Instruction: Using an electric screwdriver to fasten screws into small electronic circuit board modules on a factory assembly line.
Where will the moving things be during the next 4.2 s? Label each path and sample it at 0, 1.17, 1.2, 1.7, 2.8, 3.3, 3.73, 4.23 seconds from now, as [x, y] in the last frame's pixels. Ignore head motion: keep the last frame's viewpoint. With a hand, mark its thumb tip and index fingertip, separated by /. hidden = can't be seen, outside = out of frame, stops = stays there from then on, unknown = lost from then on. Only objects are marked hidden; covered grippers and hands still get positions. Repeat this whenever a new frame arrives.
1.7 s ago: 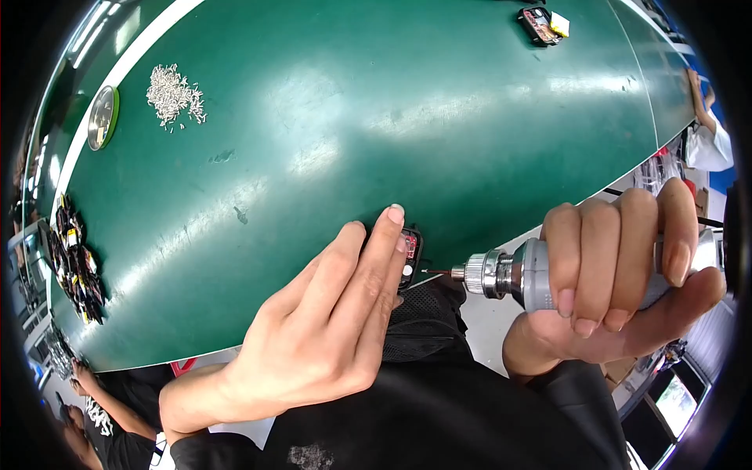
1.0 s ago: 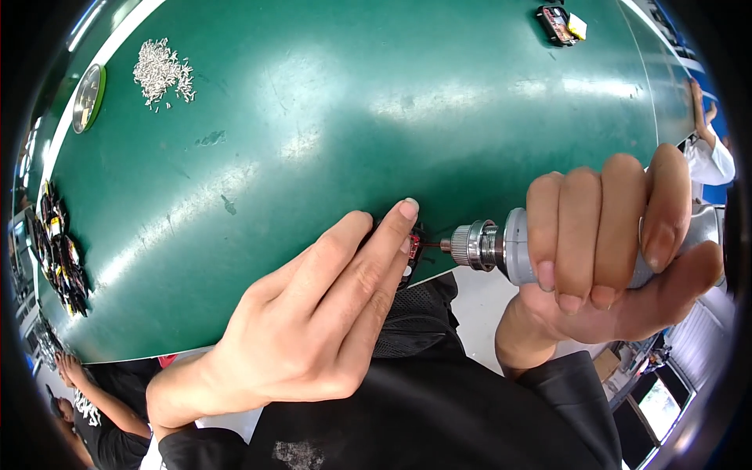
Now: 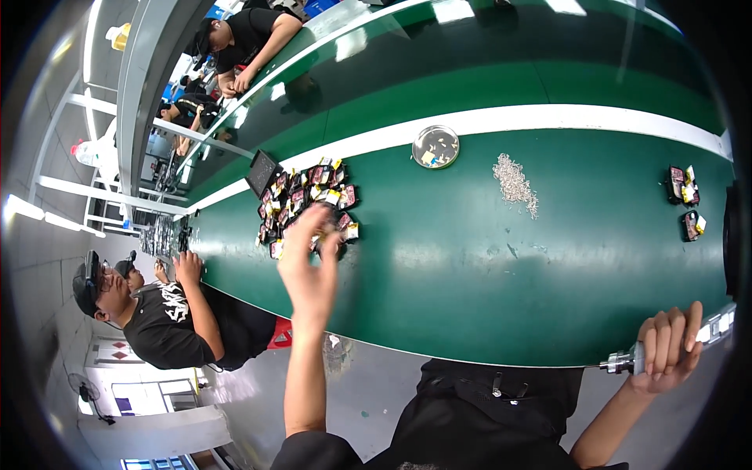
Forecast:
silver electric screwdriver: [667, 347] [651, 335] stops
pile of small silver screws: [513, 183] [503, 197] [504, 197] [499, 213] [504, 204] [516, 208] [525, 217] [519, 212]
left hand: [334, 238]/[323, 212] [524, 303]/[523, 224] [529, 302]/[530, 223] [491, 268]/[476, 189] [530, 297]/[522, 214] [567, 327]/[588, 246] [502, 245]/[493, 167] [539, 332]/[545, 245]
right hand: [695, 341]/[686, 344] [663, 333]/[649, 337] stops

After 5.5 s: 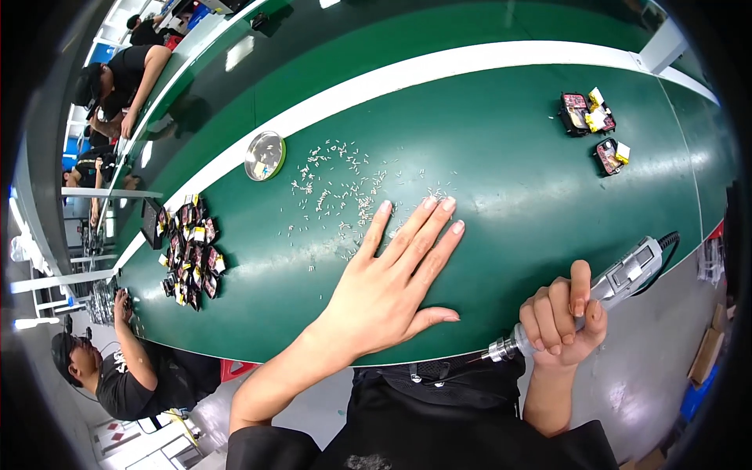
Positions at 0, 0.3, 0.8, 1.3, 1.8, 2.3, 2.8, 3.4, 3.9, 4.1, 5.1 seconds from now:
silver electric screwdriver: [575, 305] [576, 308] [572, 309] [574, 307] [576, 305] [573, 311] [573, 312] [566, 357] [563, 351] [563, 349] [578, 342]
small silver screw: hidden hidden hidden hidden hidden [316, 296] [319, 310] [433, 362] [438, 366] [440, 367] [465, 358]
left hand: [455, 317]/[449, 221] [401, 285]/[373, 196] [366, 271]/[330, 191] [369, 259]/[351, 184] [274, 278]/[271, 271] [321, 325]/[322, 312] [318, 312]/[312, 310] [425, 363]/[425, 354] [430, 363]/[439, 363] [433, 363]/[440, 363] [460, 353]/[457, 355]

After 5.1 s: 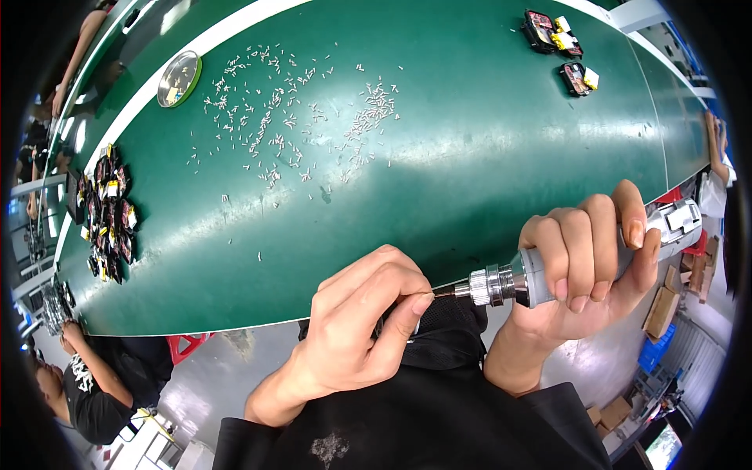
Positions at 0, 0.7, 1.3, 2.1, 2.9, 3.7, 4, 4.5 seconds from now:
silver electric screwdriver: [582, 261] [592, 244] [590, 234] [584, 234] [582, 236] [597, 220] [604, 214] [602, 214]
small silver screw: [431, 295] [458, 279] [465, 271] [464, 270] [463, 275] [486, 259] [498, 251] [501, 262]
left hand: [423, 291]/[421, 292] [450, 266]/[439, 195] unknown
right hand: [660, 233]/[635, 241] [647, 214]/[637, 218] [635, 208]/[620, 216] [625, 203]/[612, 210] [623, 206]/[611, 214] [616, 195]/[602, 206] [617, 197]/[603, 203] [607, 199]/[595, 207]

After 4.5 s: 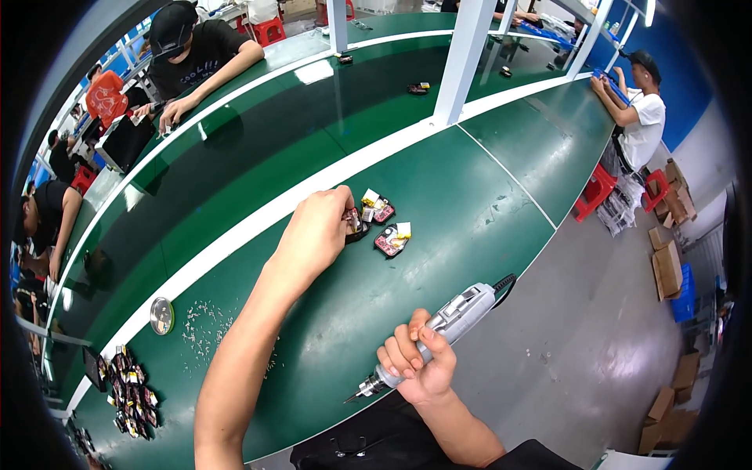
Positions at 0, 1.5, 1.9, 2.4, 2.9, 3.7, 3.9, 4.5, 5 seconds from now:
silver electric screwdriver: [428, 338] [425, 388] [417, 395] [385, 415] [381, 412] [383, 373] [380, 370] [347, 384] [398, 382]
black circuit board module: [353, 224] [326, 383] [323, 385] [338, 394] [345, 395] [352, 396] [351, 395] [355, 393] [289, 404]
small silver screw: [345, 402] [352, 446] [349, 453] [321, 463] [325, 437] [331, 390] [331, 388] hidden hidden
left hand: [339, 218]/[341, 208] [313, 387]/[317, 373] [309, 390]/[315, 376] [319, 403]/[323, 384] [330, 415]/[326, 393] [330, 408]/[333, 390] [330, 406]/[333, 390] [333, 408]/[333, 389] [277, 421]/[265, 396]
right hand: [428, 326]/[419, 337] [439, 362]/[429, 375] [430, 372]/[421, 384] [375, 408]/[376, 415] [359, 414]/[358, 418] [412, 350]/[394, 360] [407, 344]/[388, 356] [349, 398]/[360, 385] [413, 391]/[423, 374]

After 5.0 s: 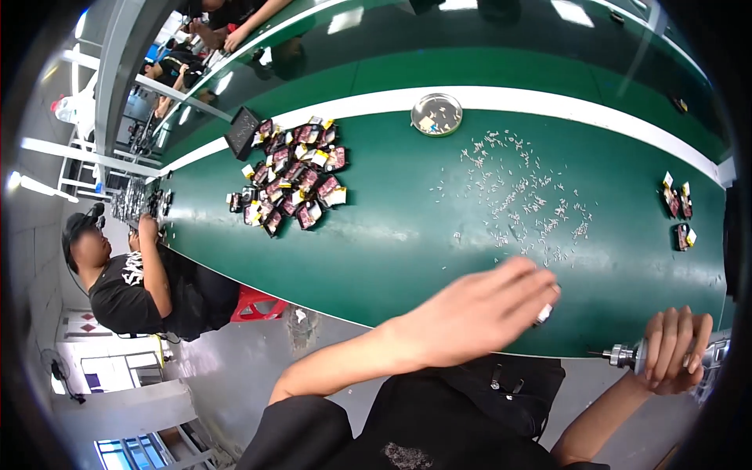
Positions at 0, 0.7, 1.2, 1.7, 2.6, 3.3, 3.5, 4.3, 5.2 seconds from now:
silver electric screwdriver: [672, 356] [638, 333] [639, 336] [648, 354] [652, 353] [672, 328] [668, 324] [660, 327] [662, 328]
black circuit board module: [679, 103] [679, 103] [679, 103] [679, 103] [679, 103] [679, 103] [679, 103] [634, 78] [640, 93]
small silver screw: hidden hidden [427, 208] [547, 351] [560, 353] [597, 326] [602, 317] [592, 324] [594, 324]
left hand: [513, 317]/[540, 285] [417, 195]/[422, 175] [422, 210]/[424, 208] [541, 350]/[546, 344] [556, 351]/[557, 348] [599, 332]/[604, 316] [640, 213]/[646, 186] [622, 85]/[621, 73] [635, 101]/[634, 83]
right hand: [690, 370]/[684, 362] [659, 321]/[646, 325] [657, 327]/[645, 330] [703, 338]/[689, 345] [702, 343]/[687, 348] [689, 317]/[679, 321] [681, 313]/[673, 316] [668, 311]/[659, 315] [668, 315]/[659, 318]

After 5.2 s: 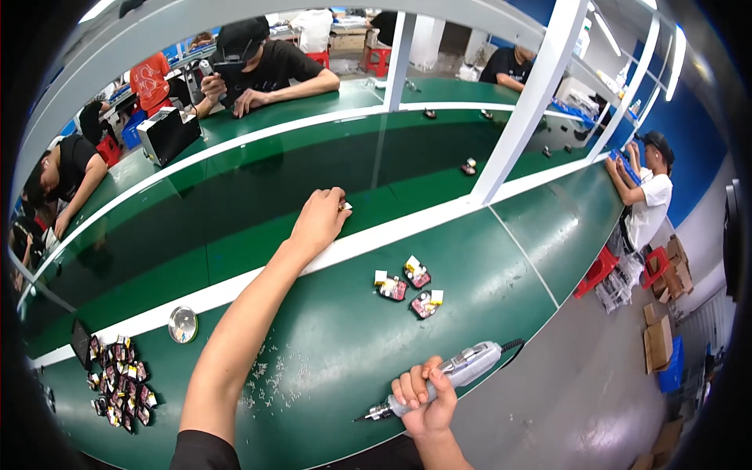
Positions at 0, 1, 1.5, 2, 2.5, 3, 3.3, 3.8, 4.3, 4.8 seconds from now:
silver electric screwdriver: [437, 382] [402, 439] [405, 436] [428, 413] [418, 411] [400, 415] [442, 412] [409, 408] stops
black circuit board module: [342, 208] [366, 407] [367, 412] [364, 417] [357, 416] [354, 424] [300, 431] [133, 384] hidden hidden
small silver screw: [355, 421] outside [354, 448] [372, 420] [366, 419] hidden hidden hidden hidden hidden
small silver screw: hidden hidden hidden hidden hidden hidden hidden hidden [218, 395] [272, 430]
left hand: [346, 213]/[342, 197] [350, 419]/[356, 403] [351, 433]/[356, 417] [342, 438]/[359, 420] [343, 437]/[357, 420] [351, 440]/[358, 425] [310, 443]/[313, 422] [150, 397]/[137, 380] [220, 407]/[220, 398] [267, 433]/[264, 431]
right hand: [437, 371]/[428, 378] [383, 444]/[383, 450] [382, 441]/[382, 444] [473, 404]/[448, 404] [455, 400]/[436, 402] [407, 431]/[412, 416] [471, 426]/[465, 409] [430, 397]/[421, 401] [431, 391]/[422, 396] [436, 384]/[426, 393]

